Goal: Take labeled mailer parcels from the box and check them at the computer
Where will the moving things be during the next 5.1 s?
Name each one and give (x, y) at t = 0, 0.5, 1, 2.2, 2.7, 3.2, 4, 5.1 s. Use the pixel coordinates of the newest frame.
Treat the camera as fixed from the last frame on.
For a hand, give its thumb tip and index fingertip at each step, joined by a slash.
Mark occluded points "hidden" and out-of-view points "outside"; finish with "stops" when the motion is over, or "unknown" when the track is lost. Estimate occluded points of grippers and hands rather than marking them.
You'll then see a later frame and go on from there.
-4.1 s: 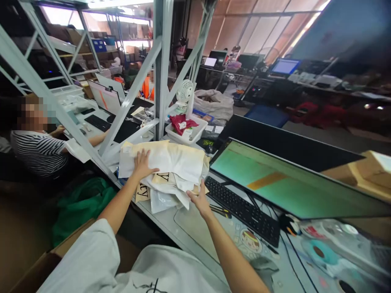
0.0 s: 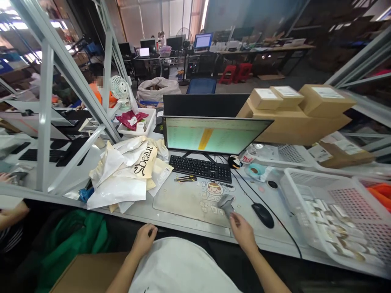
gray barcode scanner: (228, 208) (234, 215) stops
left hand: (155, 224)/(156, 231) (171, 206)/(172, 206) (172, 211)/(172, 210) stops
right hand: (231, 218)/(230, 213) (263, 213)/(267, 204) (256, 209)/(260, 202) unknown

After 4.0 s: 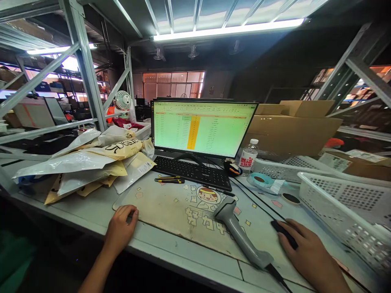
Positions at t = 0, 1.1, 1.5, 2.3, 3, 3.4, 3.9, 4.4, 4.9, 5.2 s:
black wired computer mouse: (285, 234) (284, 233) (285, 234) (284, 234) (277, 224) (270, 215) (265, 217) stops
right hand: (279, 232)/(276, 222) (279, 230)/(276, 222) (278, 230)/(276, 222) (278, 231)/(276, 222) (271, 223)/(273, 215) (266, 217)/(265, 207) (261, 216)/(263, 208) (260, 217)/(262, 209) (260, 217)/(261, 207) (260, 217)/(262, 206)

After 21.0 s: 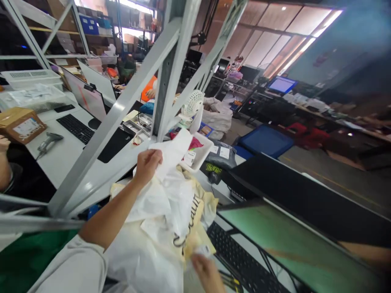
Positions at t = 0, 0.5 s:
white paper sheet: (171, 152) outside
left hand: (160, 150)/(159, 164) outside
right hand: (198, 242)/(196, 240) outside

